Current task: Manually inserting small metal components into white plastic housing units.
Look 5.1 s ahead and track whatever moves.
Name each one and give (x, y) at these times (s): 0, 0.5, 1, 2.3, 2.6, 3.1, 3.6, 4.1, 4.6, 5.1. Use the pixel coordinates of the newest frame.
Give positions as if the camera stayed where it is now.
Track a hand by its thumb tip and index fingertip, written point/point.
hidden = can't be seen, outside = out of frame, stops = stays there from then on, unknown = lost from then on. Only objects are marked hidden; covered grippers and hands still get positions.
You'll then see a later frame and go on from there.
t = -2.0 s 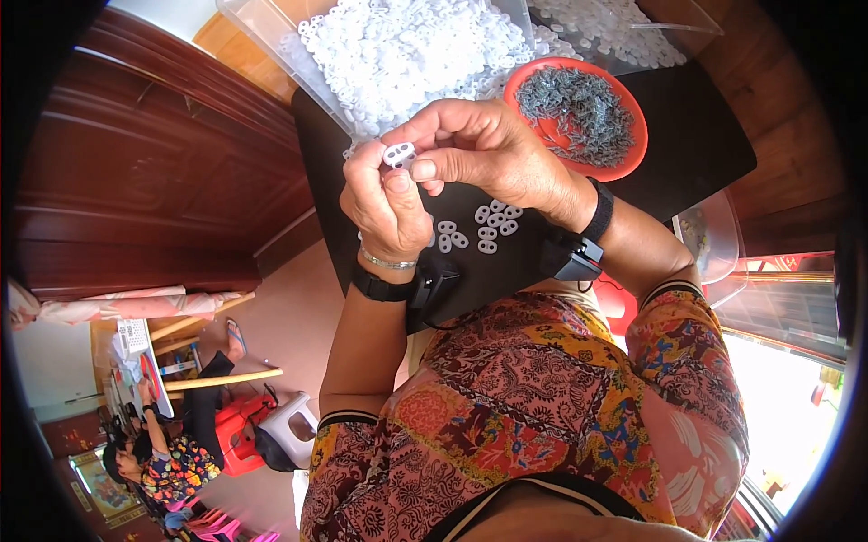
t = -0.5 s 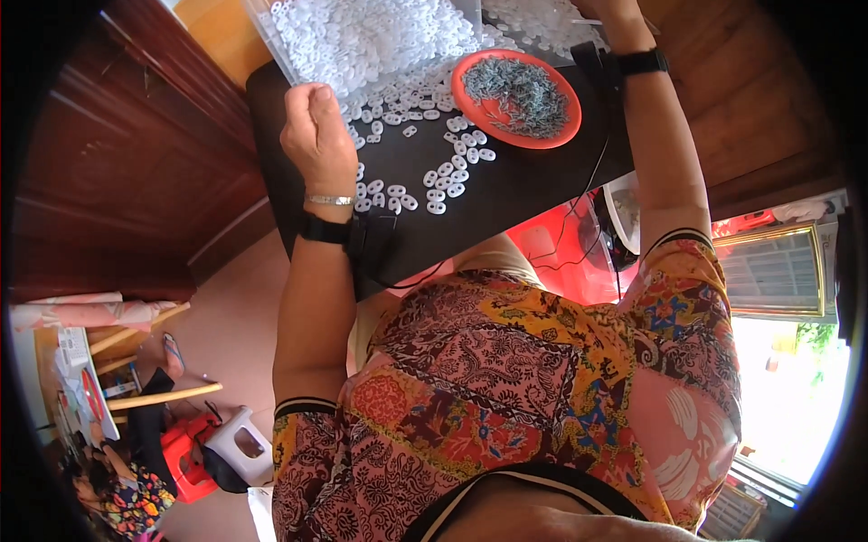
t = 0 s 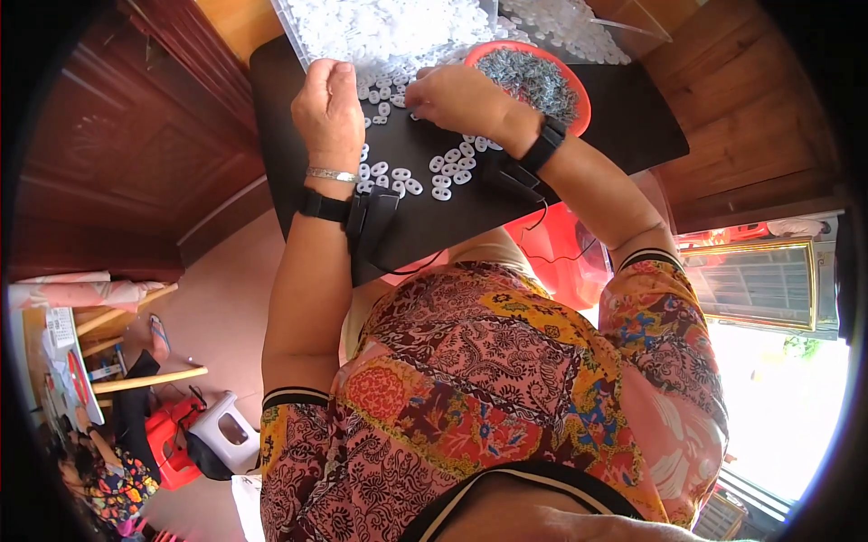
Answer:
small white plastic insert: (415, 115) (401, 101) (360, 71) (369, 74) (370, 75) (374, 75) stops
left hand: (346, 66)/(346, 72) (349, 68)/(351, 78) (364, 76)/(378, 86) stops
right hand: (419, 109)/(414, 102) (410, 108)/(404, 103) (365, 71)/(365, 71) (498, 93)/(491, 92) (499, 92)/(492, 91) (517, 82)/(514, 79) (515, 95)/(511, 93) (510, 104)/(507, 101) (509, 85)/(508, 80) (483, 53)/(490, 58)

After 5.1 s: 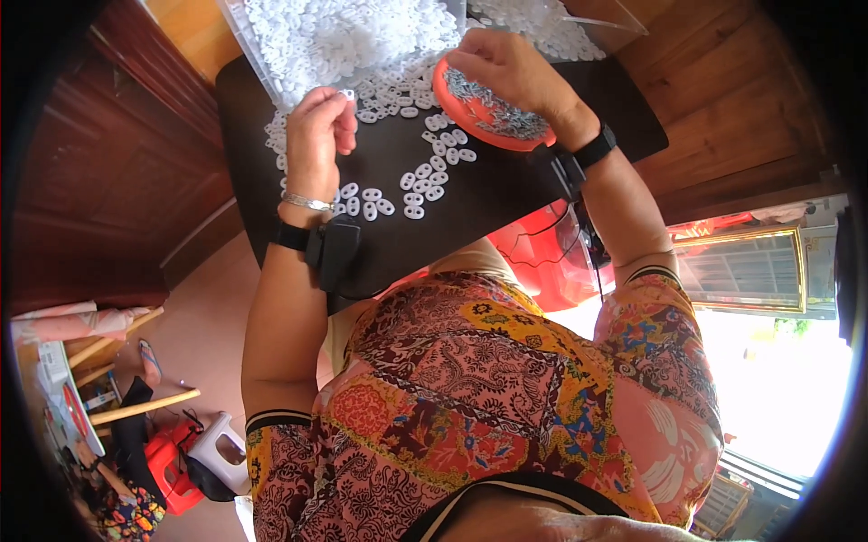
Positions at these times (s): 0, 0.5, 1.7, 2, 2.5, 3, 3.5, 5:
small white plastic insert: (346, 95) (344, 95) (359, 104) stops
small metal spring: (449, 60) (358, 82) (358, 97) stops
right hand: (455, 61)/(463, 65) (362, 72)/(360, 81) (361, 90)/(364, 98) (361, 96)/(362, 104) (356, 90)/(359, 100) (357, 89)/(361, 96) (357, 95)/(361, 100) (362, 93)/(361, 87)

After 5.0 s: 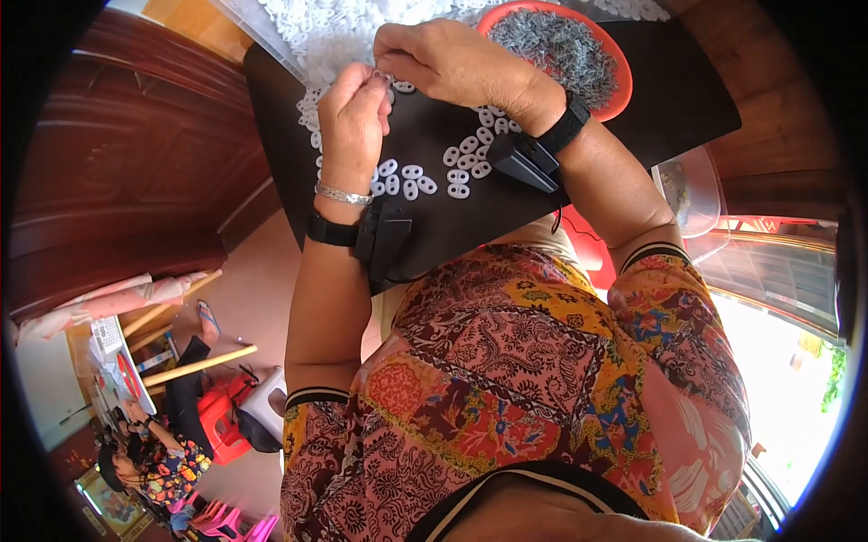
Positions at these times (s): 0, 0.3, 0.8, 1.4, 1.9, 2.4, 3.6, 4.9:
small white plastic insert: (382, 76) (382, 75) (342, 73) (319, 69) (339, 74) (354, 75) stops
small metal spring: (377, 69) (379, 70) hidden hidden (337, 65) (354, 65) hidden hidden
white oval two-hole housing: hidden hidden (386, 98) (374, 87) (364, 75) (365, 53) (359, 68) (361, 61)
left hand: (381, 76)/(391, 86) (382, 77)/(392, 86) (346, 74)/(356, 76) (322, 71)/(331, 74) (334, 76)/(345, 79) (347, 75)/(361, 81) (356, 79)/(366, 86) (355, 81)/(362, 102)
right hand: (387, 66)/(386, 58) (392, 64)/(398, 57) (377, 61)/(381, 48) (393, 100)/(387, 92) (373, 77)/(365, 73) (378, 53)/(364, 50) (373, 76)/(365, 65) (372, 72)/(349, 57)

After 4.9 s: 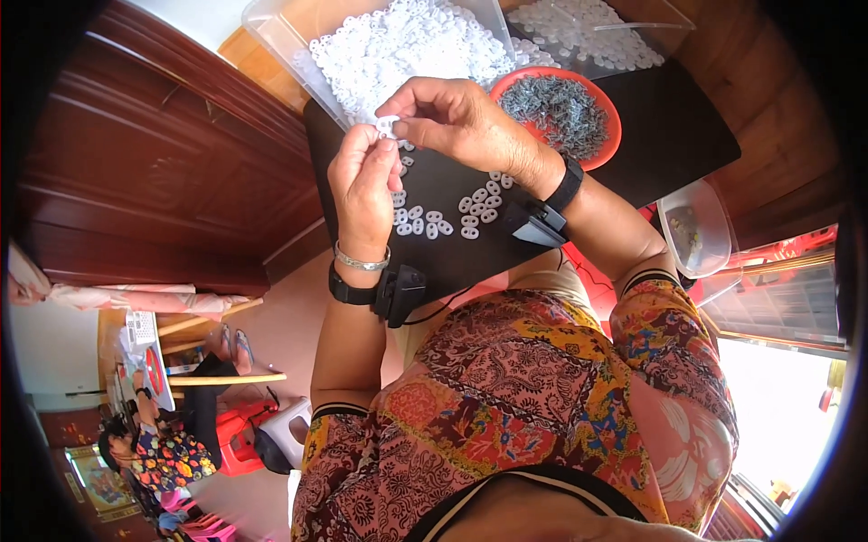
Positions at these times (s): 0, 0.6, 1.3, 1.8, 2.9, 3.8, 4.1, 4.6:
small white plastic insert: (385, 133) (420, 208) (430, 212) (429, 213) (449, 231) (442, 248) (460, 199) hidden
white oval two-hole housing: (388, 125) (422, 202) (433, 204) (431, 207) (447, 221) (442, 243) (460, 191) hidden
left hand: (386, 139)/(391, 154) (419, 212)/(423, 222) (426, 215)/(431, 223) (425, 216)/(431, 222) (443, 236)/(435, 214) (437, 253)/(432, 238) (438, 246)/(434, 231) (392, 239)/(394, 237)
right hand: (397, 132)/(382, 121) (435, 204)/(428, 193) (446, 206)/(438, 197) (445, 209)/(434, 197) (456, 246)/(442, 216) (454, 255)/(435, 239) (473, 198)/(458, 175) (481, 67)/(475, 53)

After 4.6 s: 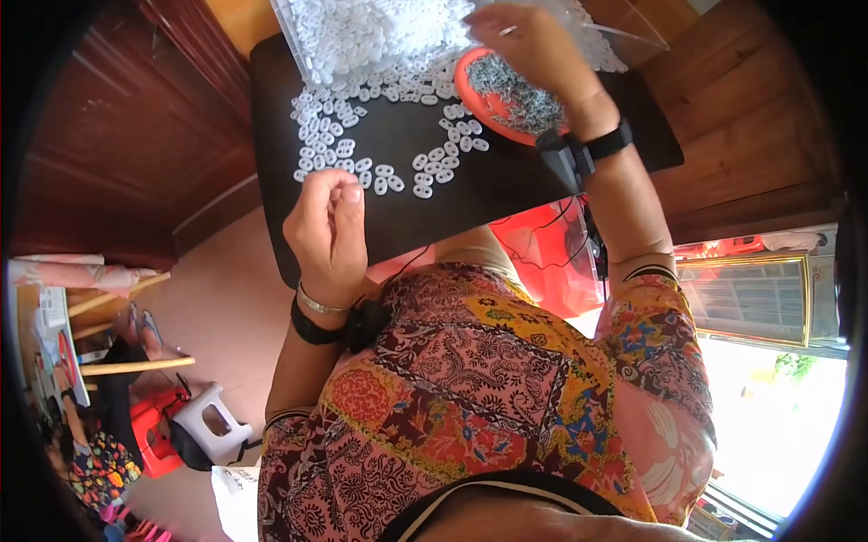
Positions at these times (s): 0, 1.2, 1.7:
small white plastic insert: hidden (367, 143) (377, 161)
left hand: (350, 186)/(351, 186) (370, 165)/(374, 171) (377, 165)/(384, 178)
right hand: (477, 32)/(473, 18) (375, 132)/(374, 142) (392, 161)/(393, 168)

